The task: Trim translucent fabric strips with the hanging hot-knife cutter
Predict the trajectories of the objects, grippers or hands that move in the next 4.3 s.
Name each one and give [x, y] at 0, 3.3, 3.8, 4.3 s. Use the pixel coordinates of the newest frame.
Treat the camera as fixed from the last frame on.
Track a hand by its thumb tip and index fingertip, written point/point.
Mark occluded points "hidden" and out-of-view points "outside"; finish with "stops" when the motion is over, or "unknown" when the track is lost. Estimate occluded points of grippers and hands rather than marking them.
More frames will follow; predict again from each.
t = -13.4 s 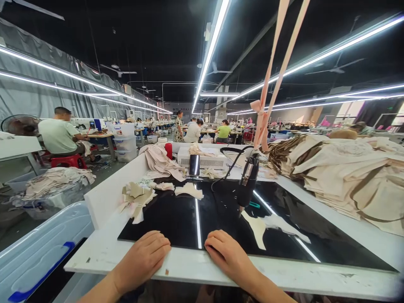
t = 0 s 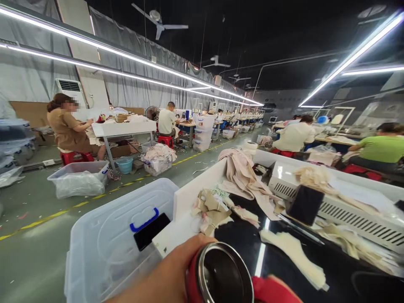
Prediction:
red thermos flask: [220, 276] [268, 272] [268, 258] [268, 247]

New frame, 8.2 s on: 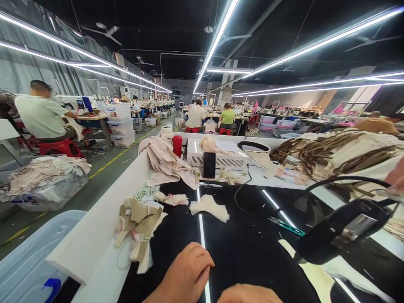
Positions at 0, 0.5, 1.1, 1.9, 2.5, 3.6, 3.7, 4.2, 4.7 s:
translucent fabric strip: hidden hidden [312, 282] [318, 287] [338, 300] [241, 301] [238, 299] [238, 285] [236, 285]
left hand: [203, 265]/[214, 269] [212, 262]/[224, 266] [301, 299]/[313, 301] outside [307, 300]/outside [242, 275]/[233, 279] [238, 273]/[230, 277] [239, 265]/[236, 270] [246, 259]/[239, 271]

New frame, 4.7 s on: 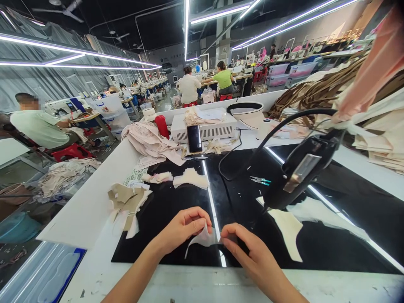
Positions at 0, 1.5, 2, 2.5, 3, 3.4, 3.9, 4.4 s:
translucent fabric strip: [203, 239] [209, 221] [210, 221] [210, 221] [210, 221] [209, 221] [203, 221] [203, 221]
translucent fabric strip: hidden hidden hidden hidden [325, 206] [370, 215] [353, 207] [387, 215]
left hand: [209, 219]/[208, 228] [198, 226]/[202, 219] [198, 226]/[203, 218] [199, 227]/[203, 218] [199, 226]/[203, 218] [197, 224]/[202, 216] [304, 248]/[324, 251] [313, 225]/[315, 224]
right hand: [223, 236]/[220, 241] [308, 207]/[300, 210] [300, 207]/[290, 206] [299, 204]/[298, 209] [326, 199]/[322, 206] [375, 197]/[368, 202] [356, 193]/[350, 199] [402, 195]/[386, 202]

